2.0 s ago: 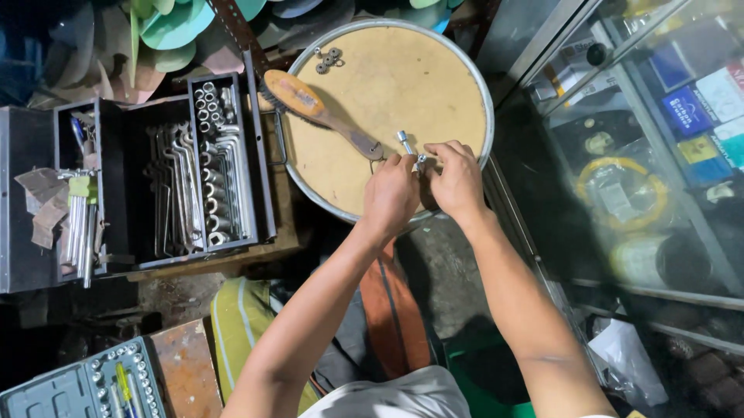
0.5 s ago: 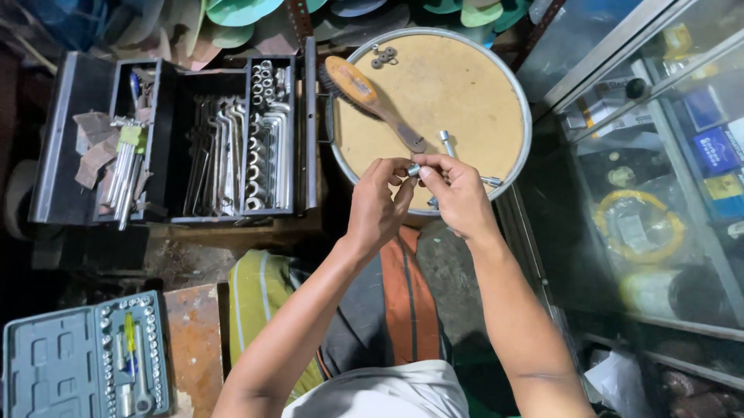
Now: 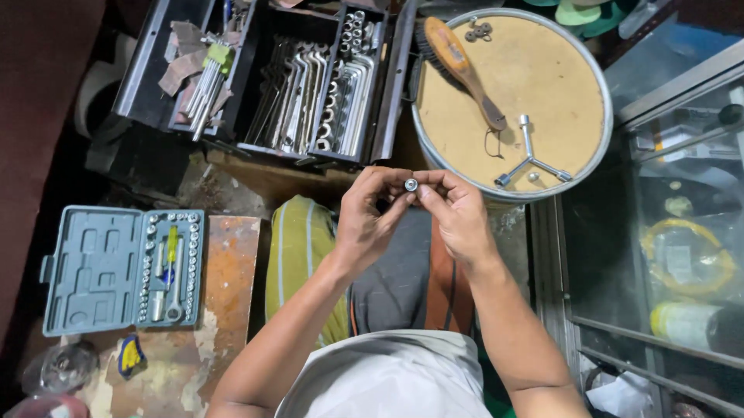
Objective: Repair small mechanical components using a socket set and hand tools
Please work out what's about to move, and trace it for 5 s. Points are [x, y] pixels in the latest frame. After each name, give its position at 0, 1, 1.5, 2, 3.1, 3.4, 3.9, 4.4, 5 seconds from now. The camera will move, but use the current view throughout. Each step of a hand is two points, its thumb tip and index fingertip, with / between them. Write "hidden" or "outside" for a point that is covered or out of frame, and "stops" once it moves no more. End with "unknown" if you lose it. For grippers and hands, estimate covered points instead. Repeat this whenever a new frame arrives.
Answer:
large chrome socket: [410, 185] [336, 250] [321, 243] [275, 224] [108, 233] [90, 234] [102, 209] [103, 213] [107, 218]
left hand: [415, 193]/[412, 174] [327, 242]/[339, 247] [314, 239]/[319, 230] [273, 215]/[290, 224] [112, 241]/[133, 238] [94, 234]/[104, 247] [95, 210]/[97, 209] [100, 223]/[101, 220] [121, 234]/[124, 227]
right hand: [419, 188]/[414, 175] [334, 264]/[336, 242] [307, 254]/[307, 233] [268, 238]/[264, 222] [106, 236]/[98, 231] [91, 224]/[93, 230] [95, 203]/[104, 207] [103, 217]/[95, 214] [113, 224]/[105, 215]

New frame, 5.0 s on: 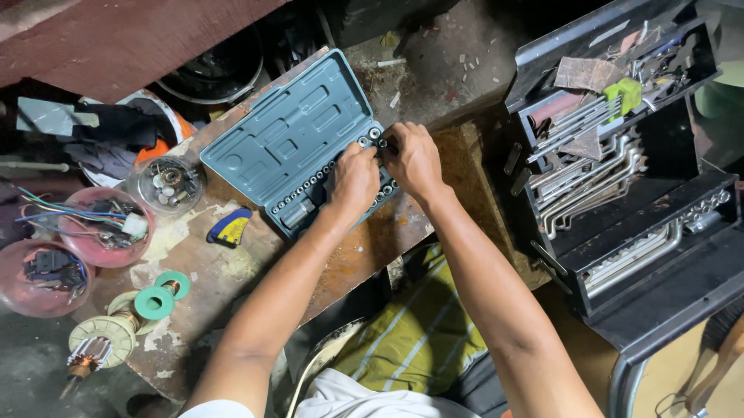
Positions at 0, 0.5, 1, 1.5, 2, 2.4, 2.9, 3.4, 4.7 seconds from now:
left hand: [374, 160]/[377, 151] [374, 177]/[370, 176] [371, 178]/[370, 177] [371, 181]/[368, 182] [370, 181]/[367, 181] [373, 181]/[368, 181] [371, 181]/[368, 183] [352, 177]/[351, 170] [519, 251]/[528, 234]
right hand: [382, 151]/[386, 139] [388, 142]/[386, 139] [380, 144]/[387, 142] [383, 146]/[385, 136] [387, 145]/[386, 142] [385, 146]/[389, 138] [384, 159]/[391, 136] [359, 156]/[363, 144] [541, 255]/[557, 239]

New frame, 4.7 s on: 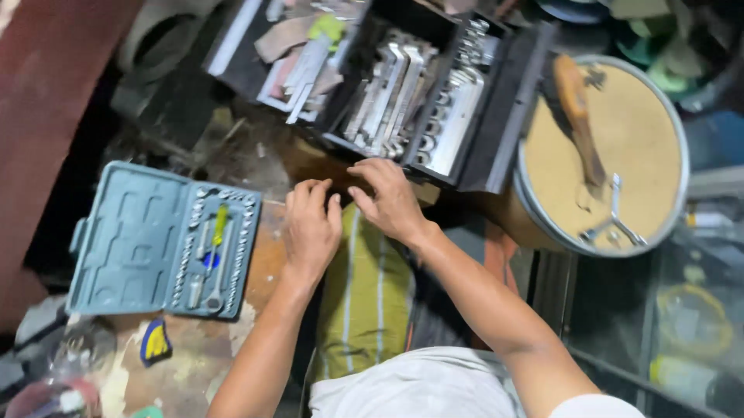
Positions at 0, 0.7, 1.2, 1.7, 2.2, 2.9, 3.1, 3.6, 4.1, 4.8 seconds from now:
medium chrome socket: [613, 237] [613, 237] [606, 218] [619, 216] [545, 230] [369, 259] [335, 257] [238, 237] [167, 215] [137, 174]
left hand: [336, 199]/[331, 182] [569, 224]/[577, 211] [615, 227]/[626, 215] [621, 233]/[652, 215] [573, 249]/[583, 233] [369, 284]/[366, 263] [326, 279]/[313, 260] [227, 258]/[202, 237] [149, 207]/[158, 210] [123, 177]/[129, 175]
right hand: [351, 190]/[349, 171] [606, 224]/[617, 211] [618, 226]/[630, 212] [625, 228]/[636, 208] [564, 234]/[552, 224] [384, 262]/[379, 249] [346, 256]/[334, 246] [251, 232]/[245, 240] [166, 218]/[158, 208] [142, 177]/[139, 172]

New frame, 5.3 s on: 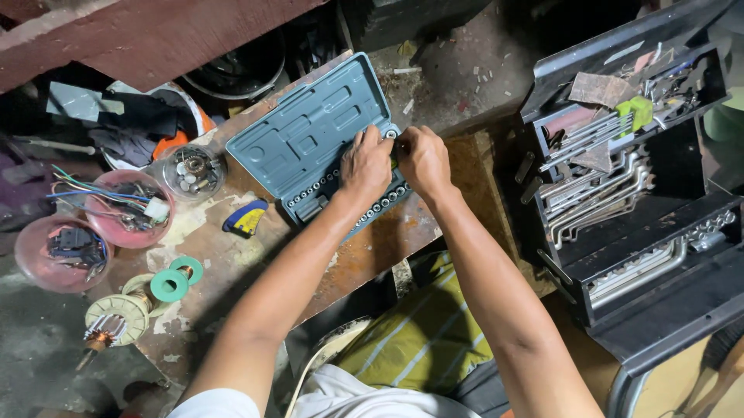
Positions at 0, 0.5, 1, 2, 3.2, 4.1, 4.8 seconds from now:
left hand: [385, 155]/[388, 149] [382, 163]/[388, 149] [435, 224]/[438, 211] outside outside outside outside
right hand: [400, 147]/[401, 143] [413, 157]/[416, 148] [455, 216]/[456, 206] outside outside outside outside

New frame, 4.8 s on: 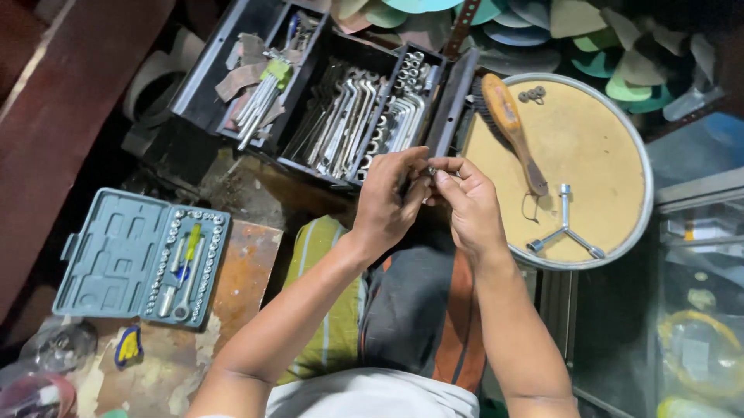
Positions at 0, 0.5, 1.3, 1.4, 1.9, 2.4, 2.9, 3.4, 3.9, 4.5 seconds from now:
small chrome socket: [431, 171] [297, 249] [237, 287] [235, 286] [237, 287] [218, 287] [201, 291] [179, 296] [161, 307] [109, 286]
left hand: [426, 179]/[426, 147] [298, 255]/[286, 233] [230, 298]/[216, 276] [230, 294]/[213, 273] [228, 286]/[226, 279] [215, 295]/[215, 283] [195, 295]/[202, 286] [178, 289]/[196, 299] [161, 296]/[181, 306] [125, 289]/[125, 281]
right hand: [437, 174]/[432, 162] [313, 246]/[314, 237] [258, 280]/[255, 275] [255, 282]/[254, 271] [247, 287]/[248, 271] [230, 289]/[236, 277] [211, 299]/[212, 283] [177, 307]/[175, 297] [162, 316]/[165, 307] [105, 290]/[114, 286]

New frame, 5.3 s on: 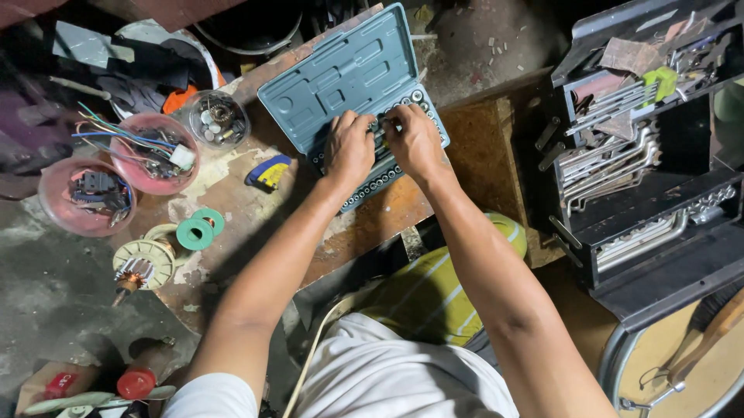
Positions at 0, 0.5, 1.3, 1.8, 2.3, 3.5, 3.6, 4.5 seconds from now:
blue-grey socket set case: [351, 107] [351, 107] [351, 107] [351, 107] [351, 107] [356, 116] [356, 114] [376, 143]
left hand: [370, 137]/[374, 119] [372, 140]/[374, 124] [394, 225]/[398, 213] [507, 283]/[520, 272] [597, 388]/[617, 384] [290, 83]/[272, 53] [288, 85]/[269, 63] [327, 170]/[323, 145]
right hand: [385, 126]/[389, 119] [385, 129]/[387, 121] [398, 221]/[402, 212] [517, 291]/[527, 280] [593, 386]/[606, 377] [392, 251]/[395, 210] [379, 229]/[384, 204] [371, 235]/[376, 200]

